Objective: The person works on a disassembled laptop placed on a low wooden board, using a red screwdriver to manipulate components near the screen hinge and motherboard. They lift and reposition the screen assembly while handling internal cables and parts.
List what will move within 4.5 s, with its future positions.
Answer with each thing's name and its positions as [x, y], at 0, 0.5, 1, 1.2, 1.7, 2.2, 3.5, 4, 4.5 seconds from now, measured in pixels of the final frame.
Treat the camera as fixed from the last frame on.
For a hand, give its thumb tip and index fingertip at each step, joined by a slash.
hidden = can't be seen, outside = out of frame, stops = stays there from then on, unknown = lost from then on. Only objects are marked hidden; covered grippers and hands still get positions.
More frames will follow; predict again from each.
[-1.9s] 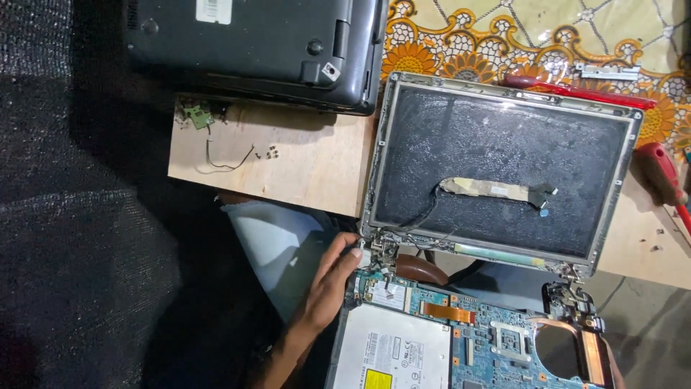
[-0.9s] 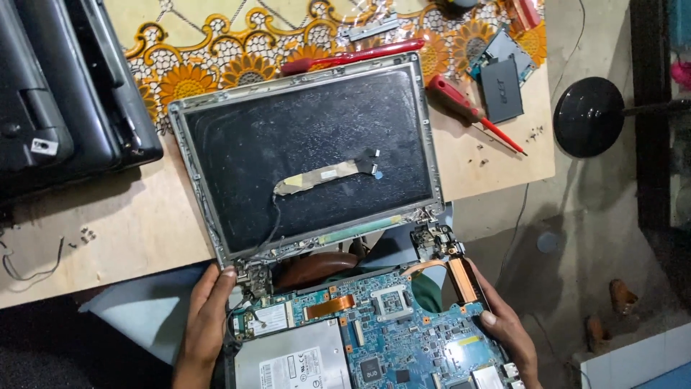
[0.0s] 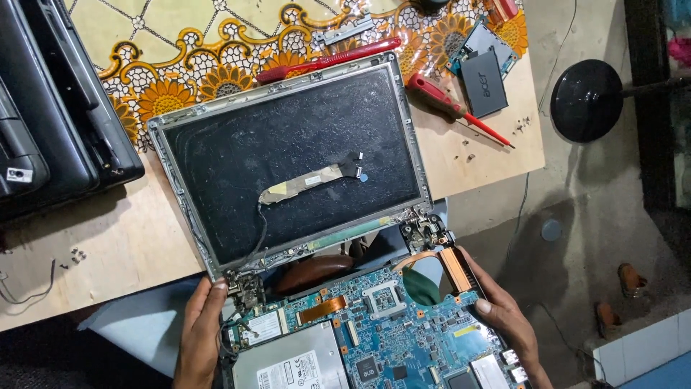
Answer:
laptop base with exposed blue motherboard: [363, 339] [363, 338] [364, 335] [365, 335] [367, 334] [366, 332] [350, 311] [350, 309] [350, 315]
left hand: [221, 286]/[207, 280] [221, 282]/[205, 282] [221, 281]/[211, 284] [220, 285]/[212, 286] [223, 297]/[217, 297] [207, 313]/[215, 302] [209, 247]/[231, 261] [207, 268]/[229, 280] [213, 316]/[246, 297]
right hand: [478, 298]/[463, 250] [479, 294]/[463, 249] [486, 284]/[465, 244] [489, 281]/[468, 245] [491, 275]/[469, 247] [493, 267]/[467, 245] unknown

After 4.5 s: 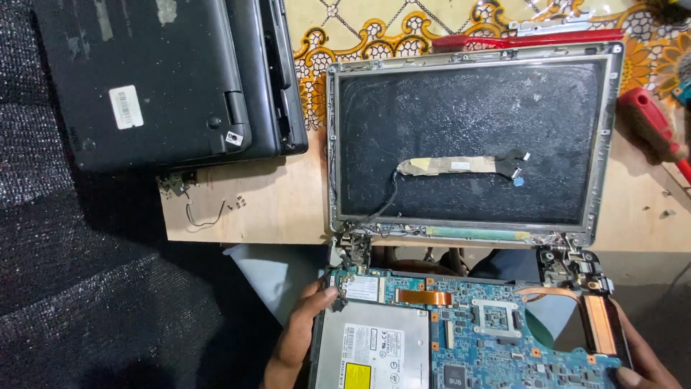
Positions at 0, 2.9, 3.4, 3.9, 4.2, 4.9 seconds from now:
laptop screen assembly: [468, 145] [468, 145] [468, 145] [447, 157] [446, 153] [443, 163]
laptop base with exposed blue motherboard: [462, 339] hidden hidden [396, 300] [400, 300] [398, 311]
red toothbrush: [527, 40] outside outside stops

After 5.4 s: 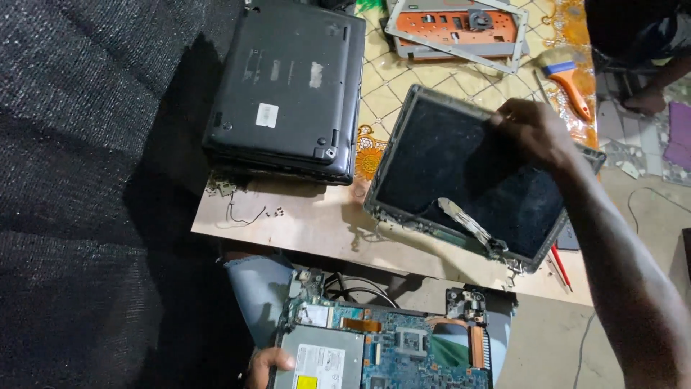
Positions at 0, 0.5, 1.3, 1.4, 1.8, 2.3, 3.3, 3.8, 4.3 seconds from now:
laptop screen assembly: [482, 178] [556, 142] [580, 156] [580, 158] [575, 154] [562, 157] [558, 161] [538, 160] [492, 134]
laptop base with exposed blue motherboard: [383, 351] [410, 320] [430, 285] [428, 281] [425, 273] [427, 273] [427, 273] [425, 277] [429, 271]
left hand: [289, 359]/[303, 357] [332, 304]/[341, 278] [358, 265]/[370, 258] [359, 259]/[367, 249] [359, 250]/[360, 233] [362, 249]/[348, 210] [388, 270]/[372, 231] [413, 330]/[441, 291] [427, 327]/[445, 287]
right hand: [497, 116]/[492, 124] [581, 65]/[581, 68] [602, 73]/[605, 69] [598, 75]/[601, 71] [589, 76]/[595, 73] [576, 81]/[585, 76] [572, 89]/[580, 85] [544, 87]/[551, 85] [495, 70]/[497, 70]

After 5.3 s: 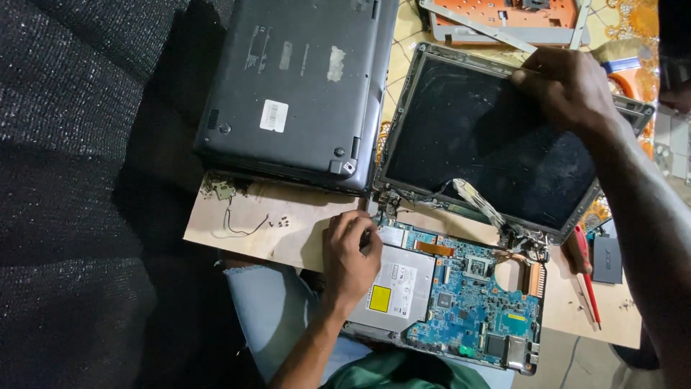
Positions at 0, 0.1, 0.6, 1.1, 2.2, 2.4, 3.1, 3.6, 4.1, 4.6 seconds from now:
laptop screen assembly: [507, 146] [509, 145] [502, 145] [502, 137] [493, 133] [494, 132] [501, 136] [502, 137] [503, 136] [498, 141]
left hand: [378, 231]/[374, 231] [375, 232]/[373, 224] [402, 226]/[385, 214] [393, 224]/[366, 203] [400, 216]/[379, 191] [398, 217]/[379, 193] [394, 213]/[381, 194] [392, 222]/[380, 199] [383, 218]/[370, 207] [385, 222]/[370, 211]
right hand: [522, 71]/[522, 75] [519, 72]/[522, 77] [506, 73]/[508, 72] [505, 69]/[508, 71] [495, 71]/[500, 74] [500, 71]/[507, 74] [519, 74]/[528, 73] [524, 79]/[535, 78] [520, 75]/[531, 87] [498, 76]/[516, 86]

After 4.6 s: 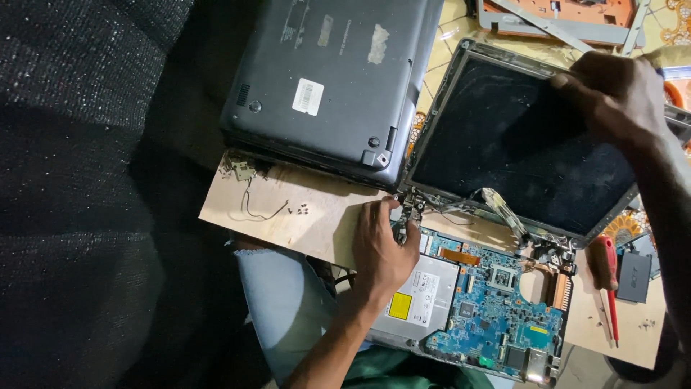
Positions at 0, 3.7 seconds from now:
right hand: [554, 74]/[571, 86] [595, 98]/[610, 99]

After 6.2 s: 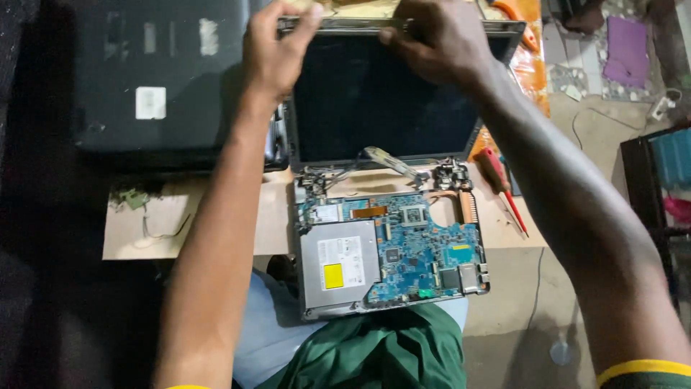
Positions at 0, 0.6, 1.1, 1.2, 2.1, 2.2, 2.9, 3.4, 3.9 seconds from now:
laptop screen assembly: [391, 95] [404, 93] [401, 89] [403, 88] [410, 91] [407, 88] [374, 87] [376, 90] [383, 88]
left hand: [316, 11]/[306, 25] [325, 9]/[297, 46] [317, 7]/[292, 37] [316, 6]/[293, 37] [318, 13]/[290, 50] [316, 9]/[288, 47] outside/[279, 25] outside/[287, 23] outside/[292, 24]

